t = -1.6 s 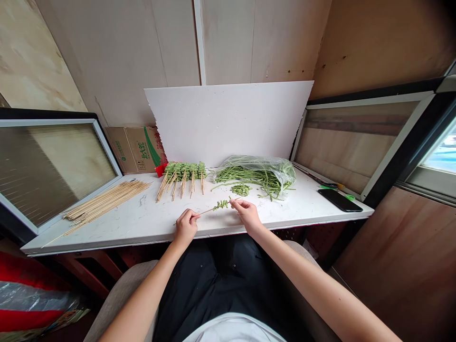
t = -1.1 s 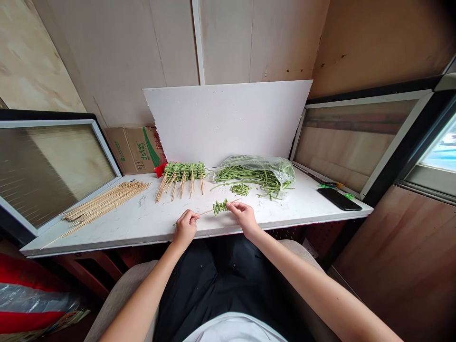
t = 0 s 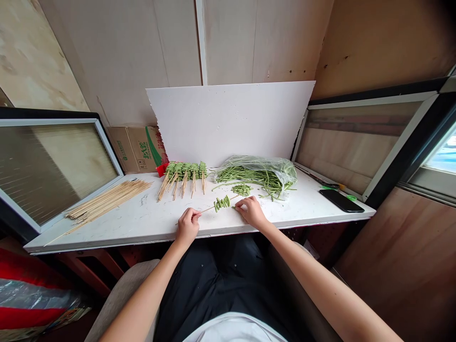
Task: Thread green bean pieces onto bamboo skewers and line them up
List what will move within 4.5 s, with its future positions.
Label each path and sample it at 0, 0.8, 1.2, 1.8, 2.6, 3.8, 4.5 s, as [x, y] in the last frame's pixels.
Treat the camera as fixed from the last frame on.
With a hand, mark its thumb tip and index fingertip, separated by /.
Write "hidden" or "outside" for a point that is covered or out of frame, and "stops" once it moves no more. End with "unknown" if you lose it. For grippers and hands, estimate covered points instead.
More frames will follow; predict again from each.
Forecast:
short green bean piece: [237, 206] [240, 198] [243, 197] [241, 197] [242, 198] [240, 199] [237, 199]
right hand: [237, 207]/[235, 207] [239, 200]/[239, 198] [244, 196]/[242, 197] [244, 196]/[241, 198] [243, 197]/[241, 197] [242, 197]/[239, 201] [239, 198]/[237, 201]

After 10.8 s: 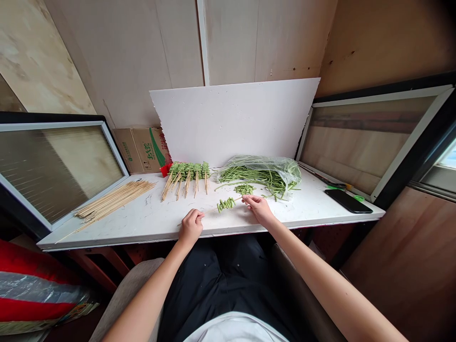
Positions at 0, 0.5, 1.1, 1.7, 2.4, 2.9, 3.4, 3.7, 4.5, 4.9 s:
bamboo skewer with green bean pieces: [220, 206] [220, 207] [220, 207] [220, 208] [221, 207] [220, 204] [210, 208] stops
left hand: [200, 214]/[203, 218] [197, 215]/[201, 220] [197, 216]/[202, 220] [197, 217]/[202, 220] [200, 214]/[203, 218] [201, 213]/[203, 217] [192, 212]/[193, 215] stops
right hand: [244, 197]/[242, 200] [242, 197]/[241, 202] [241, 197]/[240, 203] [241, 198]/[241, 203] [237, 200]/[236, 205] [248, 191]/[240, 194] [262, 186]/[247, 192] [262, 187]/[247, 193] [256, 189]/[246, 196] [244, 194]/[239, 199]

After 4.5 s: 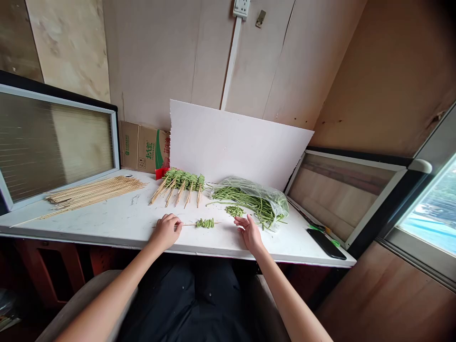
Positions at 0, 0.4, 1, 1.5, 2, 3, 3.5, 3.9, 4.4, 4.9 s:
long green bean: hidden hidden hidden hidden [243, 188] [222, 151] [168, 180] [157, 186] [167, 208] [167, 211]
left hand: [181, 223]/[181, 227] [182, 222]/[181, 227] [178, 226]/[181, 229] [178, 226]/[181, 229] [177, 226]/[180, 230] [186, 206]/[187, 194] [175, 182]/[176, 177] [174, 189]/[176, 184] [210, 205]/[214, 198] [201, 200]/[207, 203]
right hand: [248, 213]/[236, 218] [236, 215]/[229, 219] [239, 203]/[240, 202] [236, 199]/[237, 201] [246, 189]/[242, 188] [220, 148]/[225, 150] [187, 183]/[189, 185] [213, 194]/[214, 193] [206, 202]/[206, 202] [215, 200]/[212, 197]

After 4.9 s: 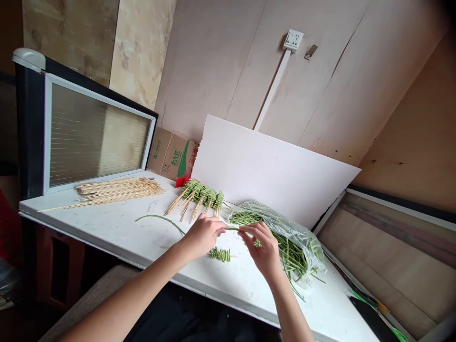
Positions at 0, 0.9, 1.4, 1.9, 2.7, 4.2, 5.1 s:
short green bean piece: hidden hidden [244, 238] [257, 241] hidden hidden hidden
left hand: [223, 228]/[230, 233] [232, 239]/[236, 246] [232, 237]/[236, 244] [226, 225]/[229, 227] [230, 240]/[231, 226] [236, 240]/[229, 248] [230, 233]/[228, 236]
right hand: [242, 234]/[238, 230] [243, 236]/[237, 242] [249, 229]/[248, 235] [254, 237]/[255, 237] [232, 242]/[230, 233] [233, 234]/[233, 239] [231, 239]/[231, 234]

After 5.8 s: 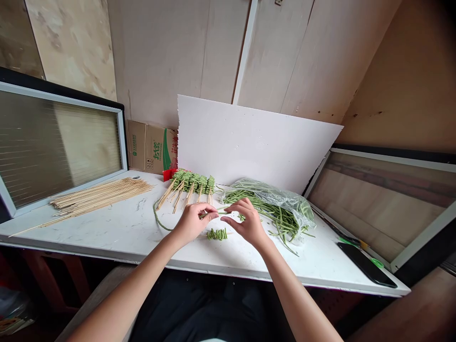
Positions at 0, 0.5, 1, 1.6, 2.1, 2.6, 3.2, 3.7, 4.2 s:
short green bean piece: hidden hidden hidden [222, 208] [241, 232] hidden hidden hidden hidden
left hand: [219, 213]/[217, 214] [220, 214]/[220, 216] [219, 215]/[218, 216] [211, 204]/[210, 205] [218, 219]/[217, 211] [223, 230]/[221, 216] [221, 224]/[217, 224] [220, 226]/[219, 229] [217, 216]/[215, 219]
right hand: [223, 219]/[224, 212] [222, 217]/[223, 216] [221, 219]/[219, 218] [229, 214]/[229, 214] [237, 228]/[241, 232] [225, 235]/[221, 223] [225, 225]/[225, 222] [223, 223]/[221, 227] [232, 212]/[232, 213]

